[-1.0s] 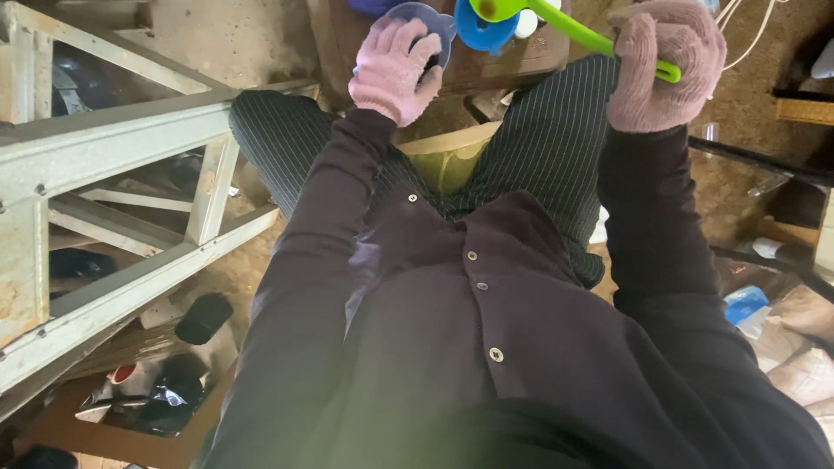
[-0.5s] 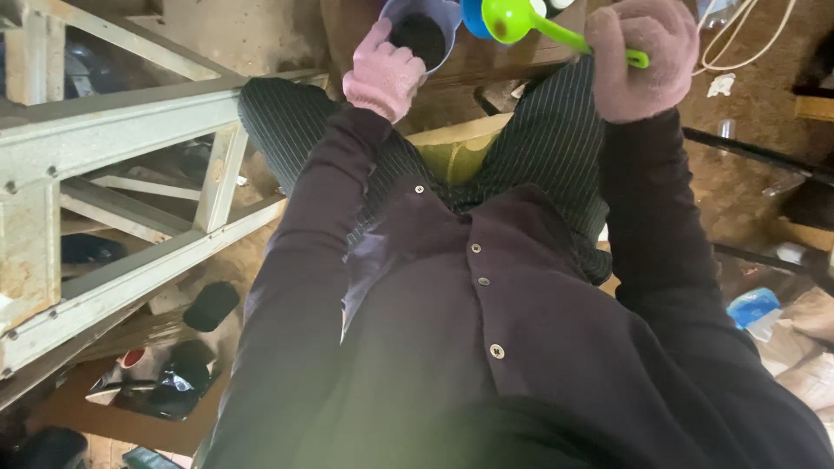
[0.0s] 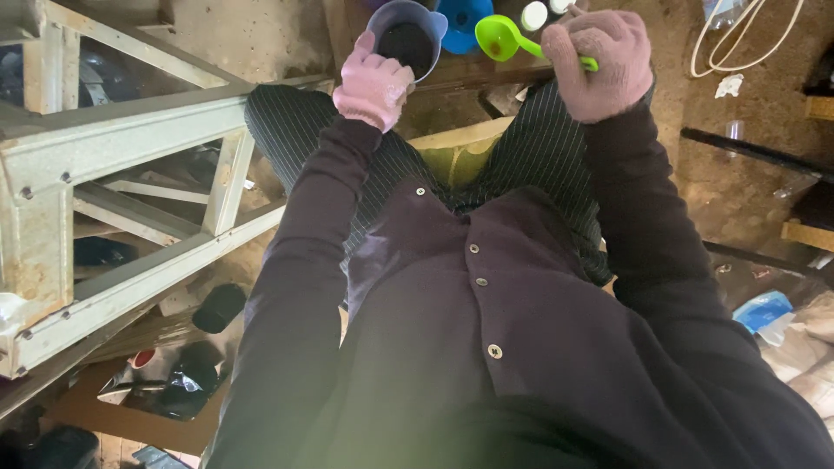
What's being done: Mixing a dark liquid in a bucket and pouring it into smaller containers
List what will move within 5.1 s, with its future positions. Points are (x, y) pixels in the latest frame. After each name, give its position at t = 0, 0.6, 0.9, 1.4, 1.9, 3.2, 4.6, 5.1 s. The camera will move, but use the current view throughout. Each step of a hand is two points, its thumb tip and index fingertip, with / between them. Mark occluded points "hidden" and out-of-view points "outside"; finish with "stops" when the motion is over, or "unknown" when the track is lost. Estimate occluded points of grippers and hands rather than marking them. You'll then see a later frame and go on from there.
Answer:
green plastic ladle: (529, 46) outside outside outside outside outside outside outside
left hand: (390, 83)/(401, 91) (431, 65)/(415, 68) (426, 47)/(418, 53) outside outside outside stops
right hand: (550, 28)/(565, 63) outside outside outside outside outside outside outside

